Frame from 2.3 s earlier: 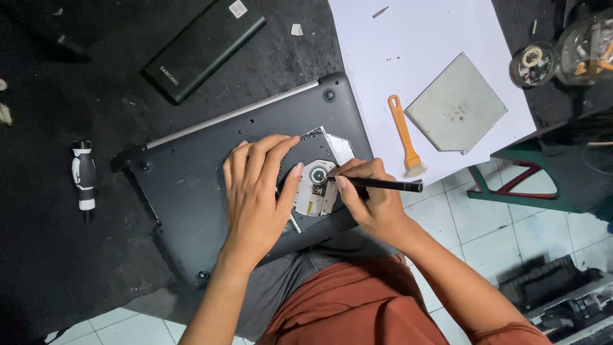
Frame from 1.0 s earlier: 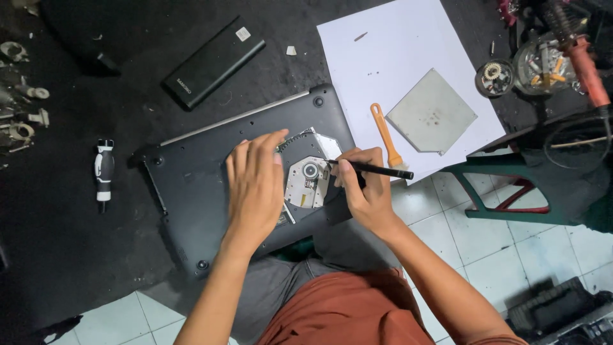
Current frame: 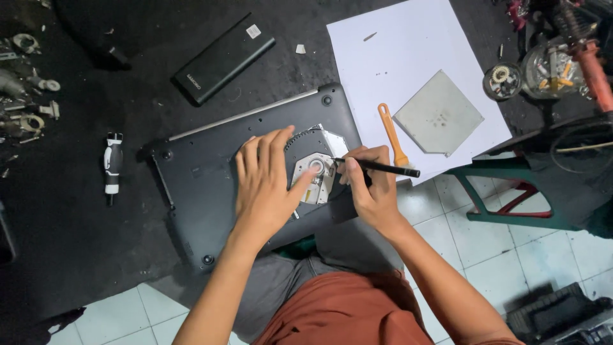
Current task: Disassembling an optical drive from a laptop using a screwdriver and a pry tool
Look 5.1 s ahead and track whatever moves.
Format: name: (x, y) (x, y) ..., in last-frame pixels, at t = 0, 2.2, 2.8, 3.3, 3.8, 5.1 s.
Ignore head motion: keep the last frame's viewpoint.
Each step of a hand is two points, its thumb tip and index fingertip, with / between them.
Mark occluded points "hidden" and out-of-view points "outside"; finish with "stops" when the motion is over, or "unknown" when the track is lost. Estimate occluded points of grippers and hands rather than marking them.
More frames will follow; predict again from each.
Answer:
slim black precision screwdriver: (377, 167) (362, 137) stops
left hand: (314, 170)/(293, 130) (308, 283)/(300, 278) (343, 315)/(335, 308) unknown
right hand: (353, 158)/(352, 158) (412, 269)/(410, 268) (391, 250)/(388, 241) (403, 249)/(399, 251) (398, 244)/(394, 245) (411, 142)/(432, 133)

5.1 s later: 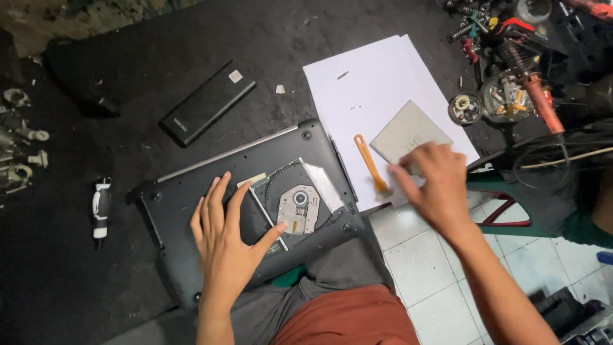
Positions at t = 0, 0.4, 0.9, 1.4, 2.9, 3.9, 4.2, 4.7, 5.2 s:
laptop optical drive: (297, 203) (303, 198) (299, 186) (304, 191) (309, 201) stops
orange-handled brush: (371, 166) (374, 161) (293, 207) (289, 191) (364, 190) (324, 217) (317, 226) (308, 228) (316, 215)
left hand: (285, 225)/(249, 184) (302, 253)/(257, 181) (298, 248)/(247, 181) stops
right hand: (387, 170)/(405, 160) (374, 173)/(386, 178) (282, 219)/(280, 222) (276, 210)/(277, 211) (339, 204)/(348, 208) (310, 219)/(304, 214) (306, 224)/(302, 222) (298, 226)/(296, 221) (304, 214)/(297, 212)

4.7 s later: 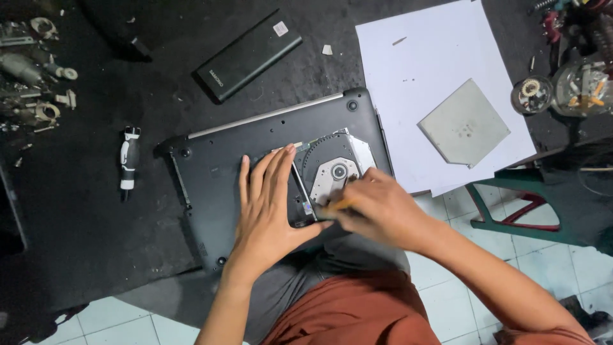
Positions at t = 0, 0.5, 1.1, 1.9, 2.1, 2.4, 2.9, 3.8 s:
orange-handled brush: (338, 205) (349, 193) (340, 211) (361, 228) (351, 231) (350, 218) (365, 181) (334, 235)
right hand: (336, 202)/(335, 197) (345, 191)/(338, 188) (343, 192)/(341, 201) (415, 217)/(347, 199) (398, 212)/(337, 204) (398, 207)/(339, 188) (348, 206)/(346, 200) (328, 225)/(331, 224)

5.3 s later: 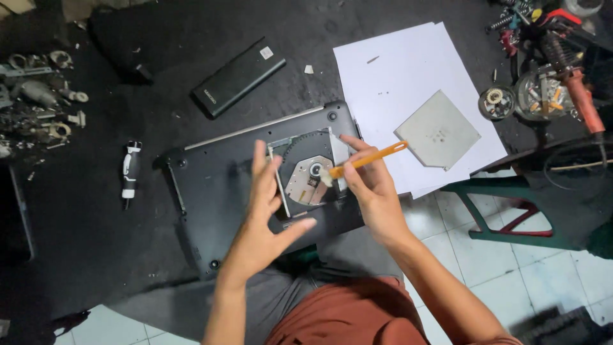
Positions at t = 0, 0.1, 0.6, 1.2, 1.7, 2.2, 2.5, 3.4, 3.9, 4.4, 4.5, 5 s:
laptop optical drive: (309, 172) (314, 175) (302, 188) (288, 189) (293, 189) (291, 187) (287, 187) (298, 192) (308, 214) (317, 226) stops
orange-handled brush: (365, 161) (368, 155) (330, 160) (282, 203) (335, 201) (335, 233) (312, 259) (350, 278) (395, 242) (420, 271) stops
left hand: (309, 222)/(265, 152) (285, 202)/(256, 145) (255, 167)/(286, 143) (243, 174)/(280, 152) (238, 179)/(273, 147) (239, 177)/(261, 147) (236, 179)/(258, 150) (243, 188)/(260, 160) (241, 208)/(279, 174) (241, 222)/(282, 177) (241, 222)/(283, 177) (236, 223)/(279, 177)
right hand: (348, 165)/(348, 168) (351, 159)/(350, 163) (312, 159)/(314, 154) (283, 197)/(275, 202) (323, 197)/(323, 203) (325, 216)/(328, 230) (318, 238)/(302, 246) (346, 240)/(348, 245) (372, 239)/(366, 201) (369, 259)/(379, 228) stops

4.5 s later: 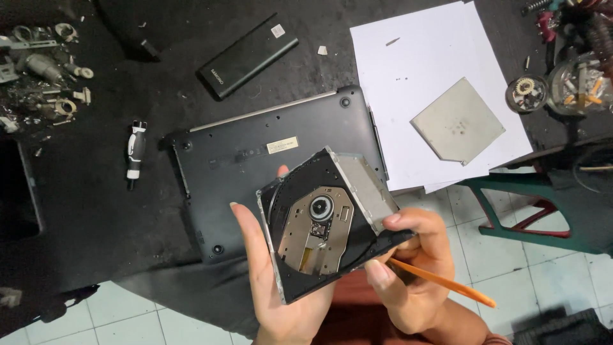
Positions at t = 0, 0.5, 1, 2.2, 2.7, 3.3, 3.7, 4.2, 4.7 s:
laptop optical drive: (324, 223) (319, 223) (318, 219) (313, 210) (315, 210) (304, 187) (307, 183) (294, 189) (314, 226)
orange-handled brush: (431, 277) (430, 277) (426, 266) (405, 236) (407, 239) (449, 217) (408, 214) (352, 271) (328, 218)
left hand: (242, 213)/(289, 167) (237, 214)/(285, 167) (237, 213)/(284, 164) (240, 205)/(280, 164) (241, 206)/(283, 165) (244, 181)/(274, 163) (251, 183)/(273, 159) (278, 216)/(245, 164) (244, 205)/(316, 165)
right hand: (377, 260)/(391, 228) (374, 259)/(389, 228) (373, 251)/(387, 225) (362, 235)/(375, 206) (364, 235)/(376, 208) (430, 212)/(419, 193) (383, 217)/(371, 228) (332, 273)/(326, 262) (294, 217)/(298, 213)

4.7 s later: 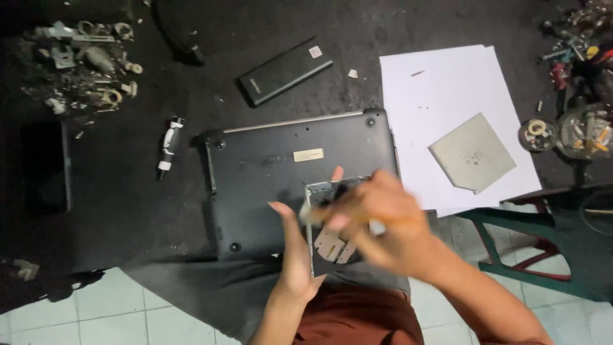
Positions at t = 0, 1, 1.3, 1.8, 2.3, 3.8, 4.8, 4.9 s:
laptop optical drive: (337, 230) (326, 230) (309, 226) (297, 212) (310, 215) (303, 203) (332, 203) (332, 200)
orange-handled brush: (359, 219) (410, 186) (429, 160) (421, 179) (377, 214) (352, 245) (356, 272) (348, 271)
left hand: (275, 201)/(343, 173) (289, 255)/(333, 198) (241, 213)/(289, 186) (236, 191)/(273, 158) (254, 193)/(302, 169) (248, 194)/(283, 164) (310, 214)/(327, 157) (321, 218)/(328, 153)
right hand: (328, 215)/(331, 212) (389, 173)/(390, 191) (398, 163)/(391, 174) (395, 184)/(389, 203) (362, 212)/(369, 221) (344, 231)/(349, 251) (343, 238)/(351, 226) (325, 245)/(338, 230)

